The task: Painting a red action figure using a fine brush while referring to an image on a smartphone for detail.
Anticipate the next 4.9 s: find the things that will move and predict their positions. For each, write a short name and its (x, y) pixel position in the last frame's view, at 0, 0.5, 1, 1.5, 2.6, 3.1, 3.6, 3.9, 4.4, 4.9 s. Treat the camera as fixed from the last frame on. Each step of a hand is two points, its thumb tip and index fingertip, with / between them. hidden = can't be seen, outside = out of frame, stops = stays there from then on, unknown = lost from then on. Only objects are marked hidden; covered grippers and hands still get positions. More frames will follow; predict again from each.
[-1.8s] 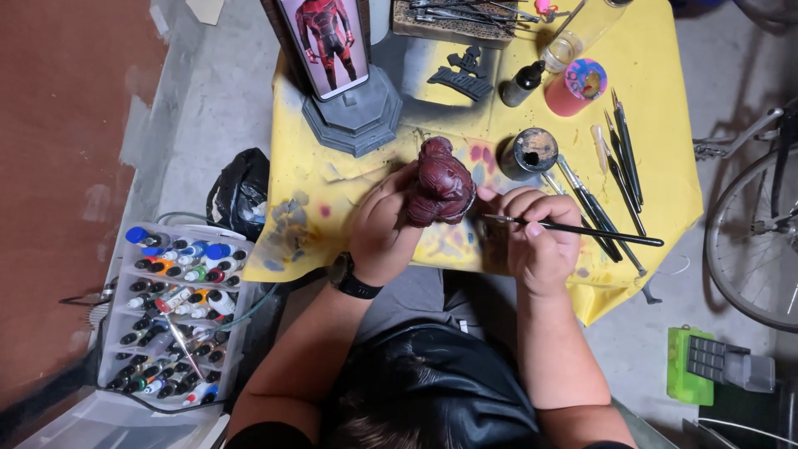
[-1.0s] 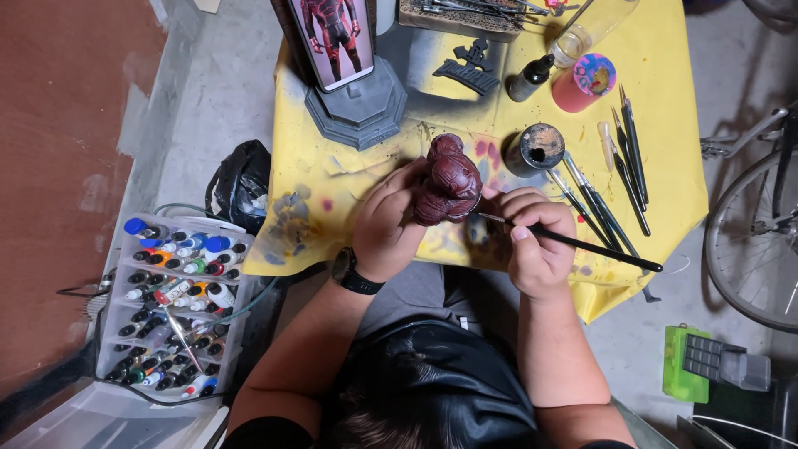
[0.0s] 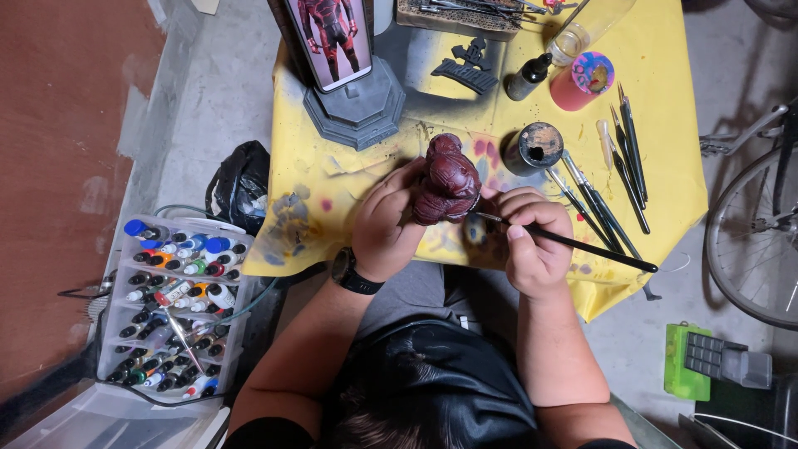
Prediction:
dark red action figure: (446, 182) (447, 182) (447, 182) (446, 181) (446, 183) (446, 182) (446, 181) (439, 179) (440, 196) (418, 181)
long black fine paintbrush: (566, 241) (568, 238) (569, 238) (571, 237) (571, 234) (573, 234) (623, 234) (615, 193) (602, 240) (585, 253)
left hand: (435, 189)/(427, 188) (436, 190)/(431, 184) (435, 190)/(431, 180) (437, 190)/(431, 180) (437, 191)/(431, 180) (439, 190)/(433, 178) (435, 189)/(431, 175) (428, 199)/(417, 190) (418, 205)/(431, 196) (421, 211)/(396, 178)
right hand: (513, 222)/(514, 221) (516, 221)/(518, 220) (517, 220)/(520, 218) (517, 218)/(520, 218) (521, 215)/(524, 214) (523, 214)/(527, 212) (578, 204)/(582, 202) (581, 173)/(581, 169) (552, 217)/(553, 216) (532, 229)/(533, 223)

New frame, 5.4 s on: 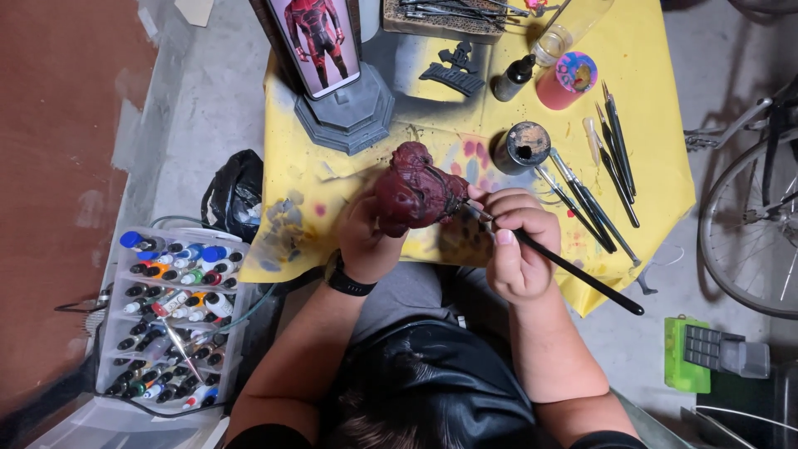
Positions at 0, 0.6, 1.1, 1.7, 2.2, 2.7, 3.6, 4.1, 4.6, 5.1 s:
long black fine paintbrush: (552, 257) (539, 262) (539, 261) (542, 265) (586, 263) (589, 189) (560, 260) (544, 270) (534, 269) (535, 270)
left hand: (406, 200)/(396, 194) (414, 200)/(410, 214) (413, 202)/(407, 209) (413, 203)/(411, 208) (412, 202)/(408, 208) (415, 207)/(420, 191) (403, 203)/(419, 169) (409, 204)/(424, 189) (416, 201)/(422, 202) (418, 203)/(416, 210)
right hand: (502, 229)/(501, 224) (495, 232)/(494, 223) (495, 233)/(492, 224) (490, 236)/(486, 230) (530, 229)/(527, 222) (556, 170)/(553, 166) (508, 233)/(509, 228) (498, 236)/(496, 231) (488, 235)/(487, 226) (489, 234)/(488, 228)

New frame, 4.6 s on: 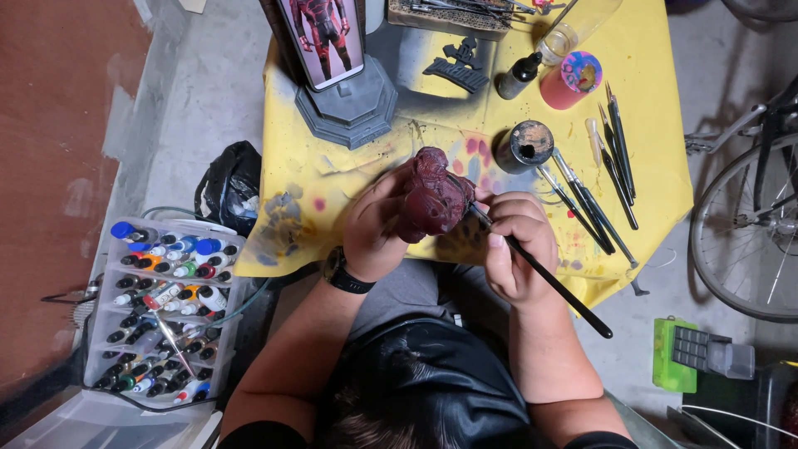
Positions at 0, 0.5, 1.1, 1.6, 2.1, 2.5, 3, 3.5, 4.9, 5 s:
long black fine paintbrush: (540, 269) (541, 271) (543, 269) (544, 266) (549, 264) (549, 262) (572, 255) (552, 259) stops
left hand: (422, 198)/(427, 199) (423, 200)/(420, 207) (425, 199)/(423, 205) (424, 202)/(422, 209) (421, 202)/(423, 205) (423, 203)/(423, 201) (423, 193)/(423, 187) (429, 190)/(416, 190) (434, 187)/(420, 188) (432, 188)/(422, 183)
right hand: (494, 234)/(494, 225) (495, 233)/(494, 226) (498, 233)/(497, 227) (497, 231)/(496, 224) (502, 231)/(499, 224) (501, 230)/(498, 223) (515, 235)/(510, 229) (499, 236)/(496, 232) stops

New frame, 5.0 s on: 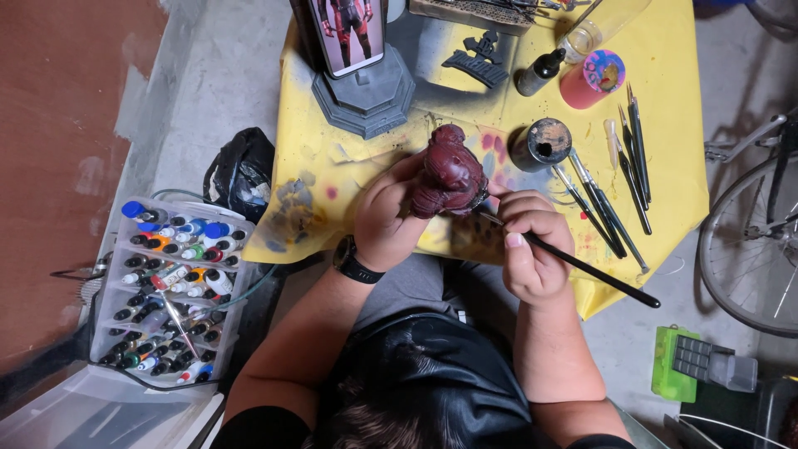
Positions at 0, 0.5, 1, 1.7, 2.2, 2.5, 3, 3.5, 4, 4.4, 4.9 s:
dark red action figure: (449, 175) (433, 157) (420, 148) (418, 160) (419, 156) (421, 157) (421, 162) (426, 163) (426, 163) (425, 164) (430, 175)
long black fine paintbrush: (567, 257) (634, 230) (641, 225) (587, 272) (618, 182) (617, 181) (579, 284) (563, 286) (564, 286) (567, 287) (568, 294)
left hand: (447, 181)/(437, 175) (429, 189)/(415, 165) (414, 177)/(407, 139) (409, 181)/(406, 150) (412, 182)/(410, 148) (415, 182)/(412, 148) (417, 190)/(408, 151) (422, 194)/(415, 160) (419, 192)/(412, 157) (420, 193)/(412, 161) (436, 200)/(414, 177)
right hand: (514, 231)/(509, 225) (598, 211)/(593, 201) (619, 207)/(614, 199) (533, 236)/(535, 232) (582, 165)/(580, 160) (583, 164)/(581, 158) (515, 246)/(520, 241) (502, 243)/(503, 237) (503, 240)/(504, 234) (507, 242)/(507, 236) (510, 250)/(509, 241)

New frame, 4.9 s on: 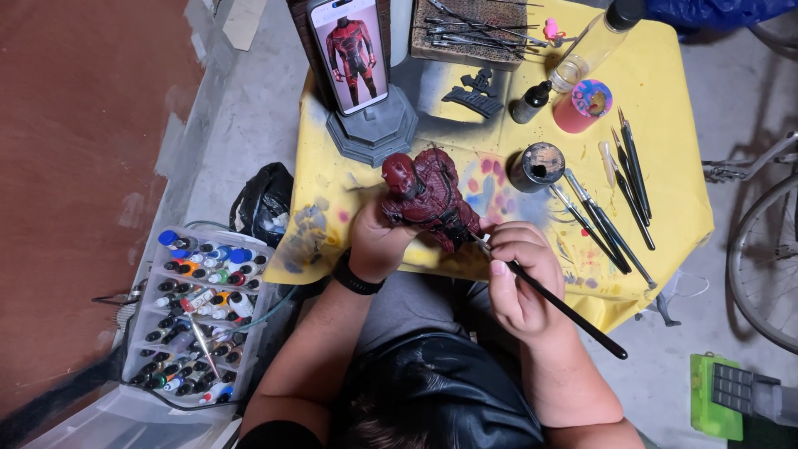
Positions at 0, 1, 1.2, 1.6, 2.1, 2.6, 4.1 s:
long black fine paintbrush: (551, 298) (542, 295) (543, 294) (544, 294) (569, 260) (575, 257) (545, 278)
right hand: (496, 259)/(496, 251) (491, 257)/(490, 250) (490, 257)/(489, 250) (493, 258)/(491, 251) (523, 241)/(519, 237) (526, 236)/(523, 231) (495, 246)/(494, 239)

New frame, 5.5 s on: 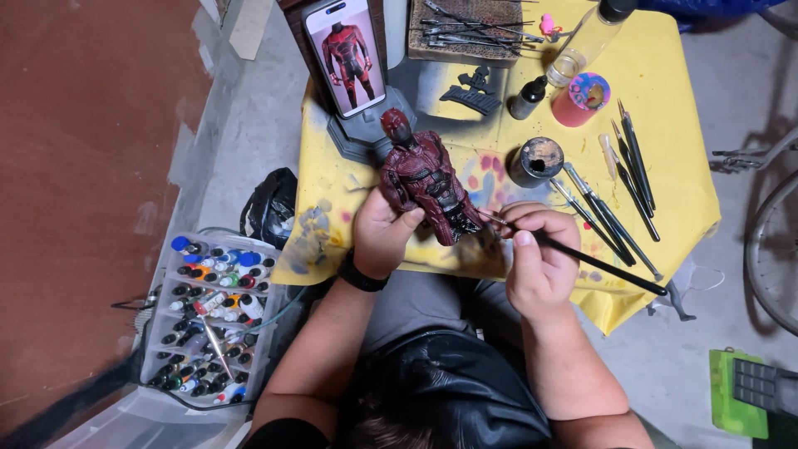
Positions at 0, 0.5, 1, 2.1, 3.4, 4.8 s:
long black fine paintbrush: (572, 252) (550, 273) (545, 271) (549, 271) (633, 222) (553, 291)
right hand: (526, 231)/(523, 228) (501, 235)/(502, 231) (499, 233)/(498, 228) (497, 234)/(497, 230) (594, 192)/(593, 189) (498, 259)/(495, 253)

